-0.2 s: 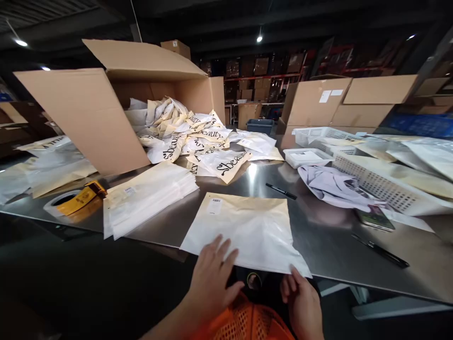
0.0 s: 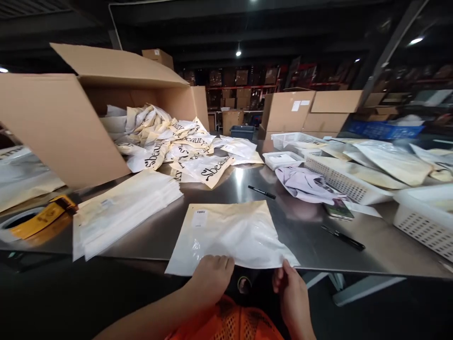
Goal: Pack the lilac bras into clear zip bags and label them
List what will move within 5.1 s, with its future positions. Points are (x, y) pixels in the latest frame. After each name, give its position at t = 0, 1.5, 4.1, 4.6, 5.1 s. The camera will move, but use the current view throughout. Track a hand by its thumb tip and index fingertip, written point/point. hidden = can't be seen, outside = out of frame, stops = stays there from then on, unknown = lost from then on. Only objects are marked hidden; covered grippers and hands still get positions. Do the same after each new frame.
clear zip bag with cream header and sticker: (232, 236) (243, 231) hidden hidden hidden
lilac bra with hang tags: hidden hidden (273, 211) (230, 244) (232, 210)
left hand: (222, 270)/(232, 265) (242, 210)/(236, 210) (219, 219)/(219, 222) (165, 237)/(156, 232) (165, 183)/(153, 195)

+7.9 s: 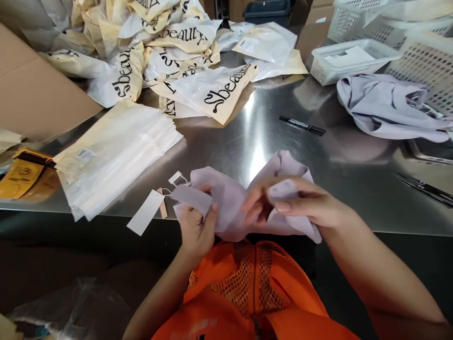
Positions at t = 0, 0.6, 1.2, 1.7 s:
lilac bra with hang tags: (244, 203) (245, 194) (257, 202) (253, 215)
left hand: (214, 204)/(217, 195) (213, 203)/(214, 192) (241, 186)/(239, 181) (175, 231)/(176, 238)
right hand: (263, 202)/(251, 207) (356, 151)/(344, 154) outside (276, 189)/(260, 174)

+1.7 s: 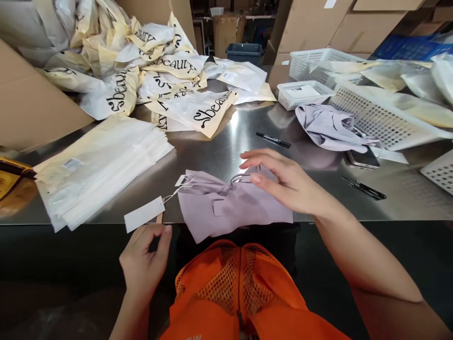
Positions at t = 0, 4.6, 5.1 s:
lilac bra with hang tags: (234, 203) (268, 244) (265, 226)
left hand: (167, 228)/(167, 235) (244, 231)/(252, 229) (257, 226)/(254, 226)
right hand: (248, 181)/(238, 173) (279, 202)/(274, 201) (271, 172)/(258, 173)

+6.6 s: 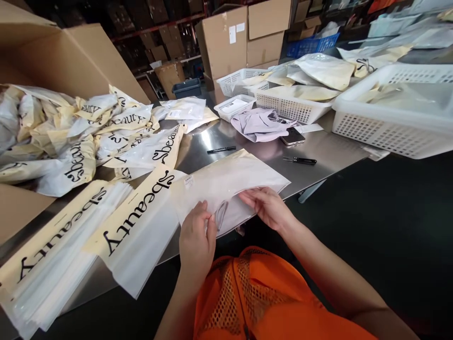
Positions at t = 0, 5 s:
lilac bra with hang tags: (234, 196) (223, 219)
right hand: (244, 193)/(247, 191) (218, 205)/(216, 206)

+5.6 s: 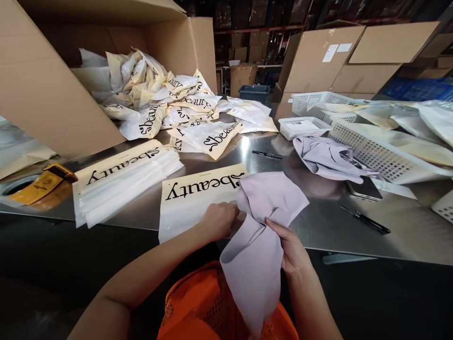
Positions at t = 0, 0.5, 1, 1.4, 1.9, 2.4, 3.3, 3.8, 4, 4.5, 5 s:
lilac bra with hang tags: (260, 236) (262, 237) (259, 243) (257, 251) (273, 238) (310, 225) (260, 234) (263, 214) (265, 203) (265, 209) (259, 202)
clear zip bag printed 'beauty': (200, 201) (200, 199) (208, 196) (210, 196) (209, 205) (236, 193) (257, 197) (265, 196) (257, 193) (260, 196) (253, 196)
left hand: (231, 219)/(230, 219) (231, 219)/(229, 222) (244, 215)/(241, 209) (247, 218)/(246, 213) (240, 220)/(242, 219) (211, 230)/(237, 224) (210, 233)/(242, 214) (234, 233)/(262, 205) (230, 220)/(247, 187) (218, 229)/(246, 206) (201, 226)/(201, 244)
right hand: (263, 221)/(261, 216) (264, 224)/(260, 219) (259, 234)/(257, 227) (260, 238)/(259, 230) (278, 229)/(277, 224) (298, 223)/(294, 213) (275, 205)/(267, 199) unknown

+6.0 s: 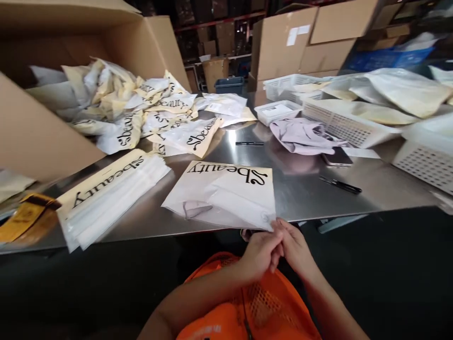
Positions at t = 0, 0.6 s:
clear zip bag printed 'beauty': (223, 194) (231, 201)
left hand: (279, 230)/(279, 254) (159, 201)/(159, 222)
right hand: (271, 219)/(277, 238) (305, 218)/(320, 242)

